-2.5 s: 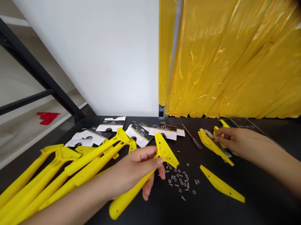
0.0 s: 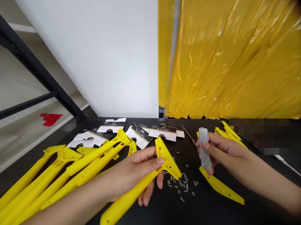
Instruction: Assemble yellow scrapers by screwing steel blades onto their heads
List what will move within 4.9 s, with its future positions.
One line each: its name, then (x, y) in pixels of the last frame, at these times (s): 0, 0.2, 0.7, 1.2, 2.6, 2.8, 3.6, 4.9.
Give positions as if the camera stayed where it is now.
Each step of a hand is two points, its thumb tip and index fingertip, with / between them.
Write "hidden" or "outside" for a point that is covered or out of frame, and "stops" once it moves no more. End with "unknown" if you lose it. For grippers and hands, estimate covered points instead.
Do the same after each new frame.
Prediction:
yellow scraper handle: (143, 184) (146, 185) (148, 198) (153, 209) (145, 197) (144, 192) stops
yellow clamp plate: (222, 187) (222, 187) (222, 187) (222, 187) (222, 187) (222, 187) hidden (205, 150)
steel blade: (205, 149) (200, 158) (194, 177) (186, 180) (172, 173) (170, 168) (170, 166) (169, 166)
left hand: (167, 157)/(163, 169) (169, 159)/(167, 170) (179, 173)/(176, 181) (187, 184)/(184, 191) (174, 162)/(169, 176) (169, 157)/(165, 170) stops
right hand: (198, 143)/(198, 152) (191, 157)/(192, 164) (187, 176)/(193, 184) (179, 179)/(189, 188) (211, 154)/(212, 152) (211, 179)/(220, 179) unknown

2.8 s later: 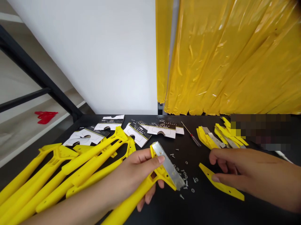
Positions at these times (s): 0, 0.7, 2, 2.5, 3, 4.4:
yellow scraper handle: (141, 191) (140, 191) (139, 190) (140, 194) (148, 205) (154, 210)
yellow clamp plate: (221, 184) hidden (207, 147) (211, 154) (185, 176) (178, 181)
steel blade: (168, 166) (168, 164) (167, 163) (169, 165) (177, 179) (181, 173)
left hand: (168, 154)/(164, 168) (168, 154)/(164, 167) (168, 154)/(163, 166) (170, 157)/(166, 168) (178, 167)/(176, 179) (182, 170)/(179, 178)

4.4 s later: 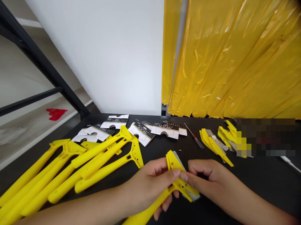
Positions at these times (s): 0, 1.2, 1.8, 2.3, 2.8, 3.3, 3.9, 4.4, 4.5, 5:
yellow scraper handle: (157, 204) (156, 205) (156, 206) (156, 204) (157, 204) (153, 200) (148, 197) (115, 196) (115, 197) (151, 198)
yellow clamp plate: (181, 177) (179, 178) (180, 178) (179, 176) (179, 176) (181, 187) (174, 170) (182, 184) (180, 179) (177, 167)
steel blade: (184, 171) (185, 175) (186, 174) (184, 172) (184, 172) (187, 182) (179, 165) (186, 177) (185, 174) (180, 157)
left hand: (185, 168)/(181, 176) (184, 172)/(180, 179) (188, 177)/(181, 181) (186, 177)/(179, 180) (187, 178)/(180, 180) (184, 190)/(185, 195) (175, 166)/(174, 174) (169, 186)/(184, 164) (170, 185)/(183, 160) (180, 164)/(178, 184)
right hand: (178, 172)/(198, 187) (181, 172)/(186, 188) (180, 174)/(190, 187) (180, 172)/(187, 185) (182, 174)/(188, 186) (180, 183)/(181, 185) (186, 191)/(187, 193) (184, 197)/(188, 207) (179, 188)/(189, 203) (187, 172)/(189, 186)

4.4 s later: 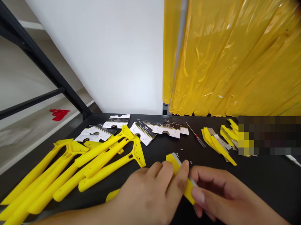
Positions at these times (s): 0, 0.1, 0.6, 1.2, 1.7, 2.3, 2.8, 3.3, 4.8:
yellow scraper handle: (118, 194) (118, 195) (154, 197) (146, 185) (146, 187) (152, 196) (150, 194) (151, 195) (152, 199)
yellow clamp plate: (184, 183) (182, 178) (179, 166) (166, 152) (167, 152) (176, 165) (173, 159) (174, 159) (174, 162)
steel blade: (189, 176) (188, 173) (182, 156) (168, 144) (168, 144) (179, 155) (175, 150) stops
left hand: (172, 185)/(186, 163) (172, 183)/(185, 159) (183, 163)/(181, 183) (167, 147)/(165, 170) (168, 149)/(165, 170) (176, 159)/(176, 187) (174, 155)/(176, 179) (175, 155)/(175, 183) (180, 163)/(179, 180)
right hand: (186, 196)/(191, 206) (182, 187)/(192, 202) (189, 171)/(191, 185) (194, 155)/(189, 157) (194, 161)/(192, 166) (188, 167)/(192, 176) (195, 166)/(190, 178) (189, 172)/(186, 175) (187, 170)/(184, 178)

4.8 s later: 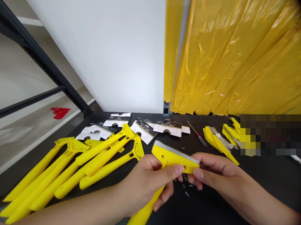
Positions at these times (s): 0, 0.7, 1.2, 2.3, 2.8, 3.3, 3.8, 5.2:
yellow scraper handle: (153, 199) (147, 191) (149, 193) (147, 186) stops
yellow clamp plate: (175, 161) (165, 151) (168, 155) (165, 149) stops
steel blade: (177, 151) (166, 144) (170, 147) (166, 142) stops
small screwdriver: (198, 135) (198, 135) (201, 136) (209, 139) (204, 139) (205, 139) (205, 141) (216, 151)
left hand: (182, 163)/(180, 179) (168, 150)/(169, 171) (174, 155)/(172, 175) (170, 150)/(163, 175) stops
right hand: (189, 170)/(186, 178) (197, 154)/(196, 154) (202, 137)/(206, 140) (210, 134)/(209, 135) (206, 134)/(206, 136) (207, 134)/(207, 137) (207, 134)/(207, 137) (215, 146)/(210, 144)

